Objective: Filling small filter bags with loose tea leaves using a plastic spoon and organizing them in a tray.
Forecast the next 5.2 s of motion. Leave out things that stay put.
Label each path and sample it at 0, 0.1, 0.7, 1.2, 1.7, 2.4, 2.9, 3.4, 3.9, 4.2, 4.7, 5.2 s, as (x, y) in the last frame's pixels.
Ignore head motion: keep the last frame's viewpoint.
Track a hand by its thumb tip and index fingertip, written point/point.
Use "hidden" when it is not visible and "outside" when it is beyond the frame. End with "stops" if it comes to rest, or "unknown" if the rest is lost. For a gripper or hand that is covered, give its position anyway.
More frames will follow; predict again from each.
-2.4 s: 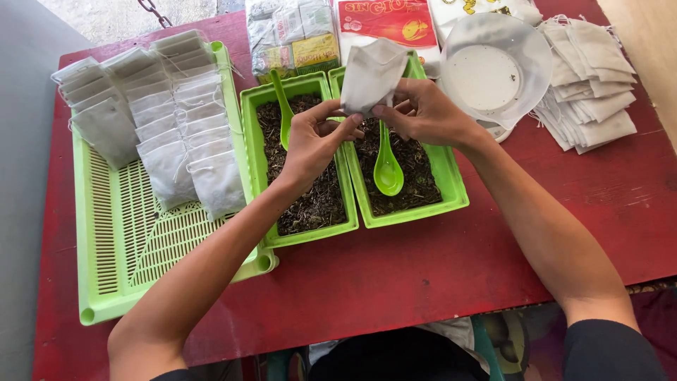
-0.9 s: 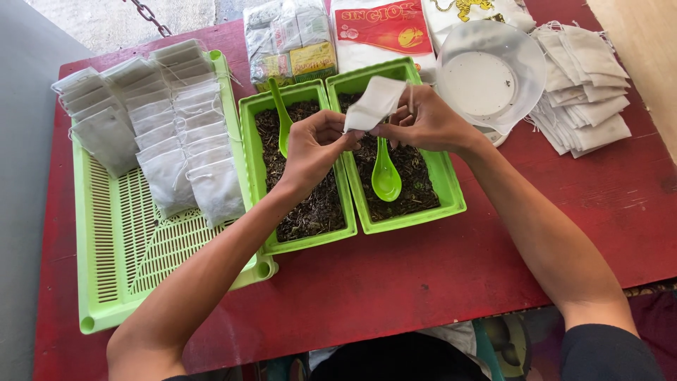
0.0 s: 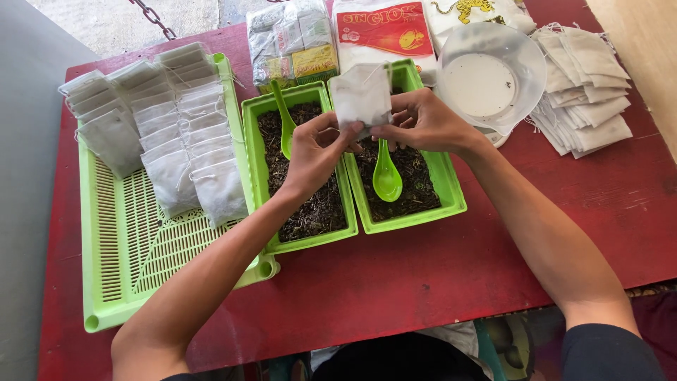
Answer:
white drawstring filter bag: (362, 99) (359, 108) (363, 126) (360, 120) (355, 106) (353, 114) (369, 104) (365, 122) (372, 120) (371, 114) (345, 108) (344, 108)
green plastic spoon: (386, 171) (386, 171) (386, 171) (386, 171) (386, 171) (386, 171) (386, 171) (386, 171) (386, 171) (386, 171) (386, 171) (399, 134)
left hand: (364, 128)/(358, 123) (363, 126)/(357, 119) (363, 140)/(359, 132) (367, 136)/(362, 127) (361, 124)/(362, 117) (366, 136)/(364, 122) (363, 135)/(342, 107) (364, 133)/(357, 122) (361, 131)/(359, 127) (360, 130)/(354, 111) (333, 108)/(327, 104) (328, 108)/(329, 100)
right hand: (371, 131)/(365, 126) (375, 126)/(367, 122) (374, 138)/(372, 137) (375, 139)/(372, 135) (377, 126)/(367, 130) (374, 131)/(375, 130) (374, 116)/(377, 119) (372, 132)/(377, 122) (387, 107)/(390, 108) (385, 107)/(386, 105) (381, 144)/(397, 142) (392, 106)/(401, 102)

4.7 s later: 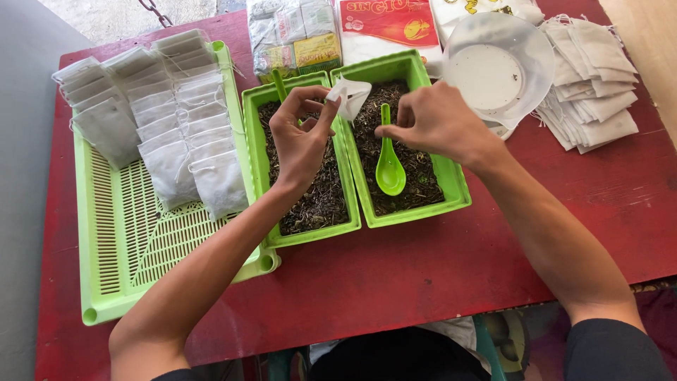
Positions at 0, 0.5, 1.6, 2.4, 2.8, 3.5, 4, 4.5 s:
white drawstring filter bag: (350, 98) (349, 99) (355, 101) (358, 107) (368, 117) (368, 123) (353, 107) (352, 108)
green plastic spoon: (389, 163) (405, 125) (389, 97) (424, 63) (427, 64) (396, 79) (417, 92) (409, 95)
left hand: (338, 99)/(331, 94) (333, 98)/(334, 89) (338, 102)/(334, 85) (345, 108)/(341, 91) (358, 116)/(354, 101) (358, 114)/(356, 100) (333, 97)/(333, 89) (333, 97)/(333, 91)
right hand: (386, 136)/(402, 135) (398, 97)/(407, 93) (390, 85)/(401, 82) (440, 36)/(448, 30) (450, 24)/(461, 30) (400, 75)/(408, 72) (415, 75)/(417, 62) (411, 79)/(413, 70)

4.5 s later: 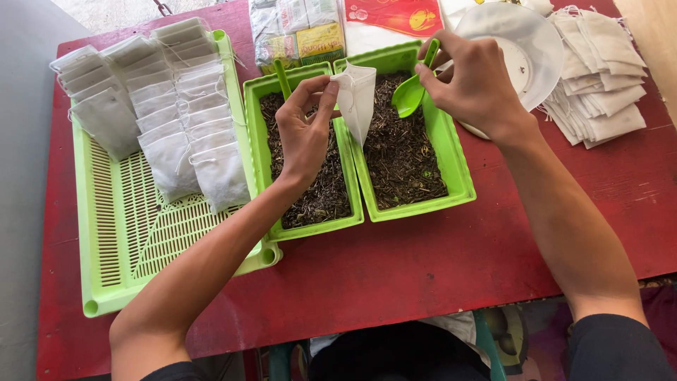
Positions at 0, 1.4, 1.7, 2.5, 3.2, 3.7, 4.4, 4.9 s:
white drawstring filter bag: (357, 99) (340, 97) (354, 106) (366, 59) (364, 64) (367, 65) (349, 76) (343, 83)
green plastic spoon: (415, 86) (418, 85) (393, 156) (393, 156) (393, 156) (393, 156) (392, 158) (403, 90)
left hand: (337, 88)/(338, 81) (318, 84)/(315, 80) (338, 92)/(339, 78) (365, 106)/(368, 94) (368, 111)/(361, 90) (352, 93)/(333, 78) (337, 83)/(336, 68) (328, 80)/(328, 68)
right hand: (417, 70)/(419, 61) (421, 58)/outside (380, 135)/(372, 94) (380, 110)/(381, 92) (380, 101)/(380, 95) (381, 96)/(384, 93) (368, 146)/(374, 127) (412, 63)/(414, 58)

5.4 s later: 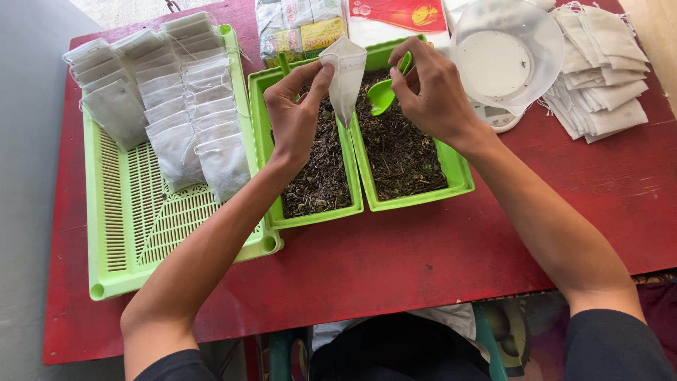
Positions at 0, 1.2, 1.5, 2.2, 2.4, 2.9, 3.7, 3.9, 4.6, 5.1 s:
white drawstring filter bag: (345, 76) (368, 96) (366, 98) (365, 89) (378, 81) (441, 35) (526, 6) (521, 10) (512, 33) (512, 33)
green plastic spoon: (388, 89) (425, 34) (403, 48) (399, 150) stops
left hand: (330, 70)/(331, 60) (358, 92)/(353, 77) (355, 91)/(350, 76) (346, 70)/(358, 62) (362, 60)/(373, 56) (444, 69)/(439, 57) (509, 40)/(499, 30) (508, 42)/(493, 42) (488, 38)/(486, 39) (489, 30)/(484, 14)
right hand: (393, 72)/(395, 66) (452, 3)/(463, 5) (414, 41)/(415, 34) (388, 109)/(378, 64) (387, 105)/(383, 90) (447, 62)/(454, 57) (534, 32)/(532, 36) (536, 34)/(541, 28) (539, 41)/(541, 25) (557, 25)/(551, 26)

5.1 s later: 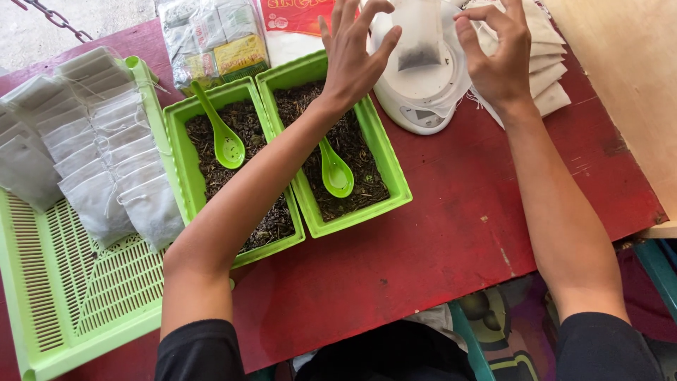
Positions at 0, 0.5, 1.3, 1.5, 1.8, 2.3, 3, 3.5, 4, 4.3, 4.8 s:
white drawstring filter bag: (418, 34) (418, 34) (418, 34) (418, 34) (418, 34) (418, 37) (413, 43) (409, 43) stops
left hand: (401, 30)/(393, 14) (390, 26)/(389, 6) (395, 28)/(395, 22) (410, 45)/(417, 36) (422, 62)/(433, 53) (419, 57)/(419, 61) (417, 53)/(412, 66) (409, 63)/(404, 56) (409, 71)/(401, 65) (410, 64)/(406, 39) (414, 57)/(409, 43)
right hand: (461, 20)/(457, 22) (517, 19)/(493, 20) (505, 22)/(487, 25) (483, 33)/(464, 37) (457, 55)/(428, 47) (448, 54)/(424, 56) (427, 52)/(427, 52) (415, 55)/(414, 52) (410, 59)/(415, 57) (413, 54)/(407, 36) (405, 48)/(414, 22)

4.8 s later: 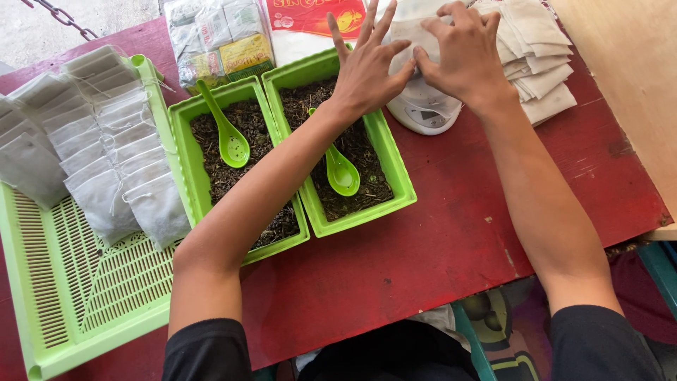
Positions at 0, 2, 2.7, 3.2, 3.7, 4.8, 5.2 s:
white drawstring filter bag: (411, 44) (362, 33) (155, 119) (102, 201) (81, 227) (96, 225) (96, 225)
left hand: (421, 59)/(416, 44) (379, 45)/(373, 46) (146, 152)/(165, 145) (103, 217)/(99, 212) (82, 255)/(73, 215) (111, 261)/(99, 246) (113, 259)/(107, 238)
right hand: (412, 49)/(421, 23) (398, 23)/(408, 4) (181, 121)/(178, 104) (133, 202)/(108, 198) (100, 216)/(80, 207) (108, 200)/(92, 189) (165, 249)/(150, 236)

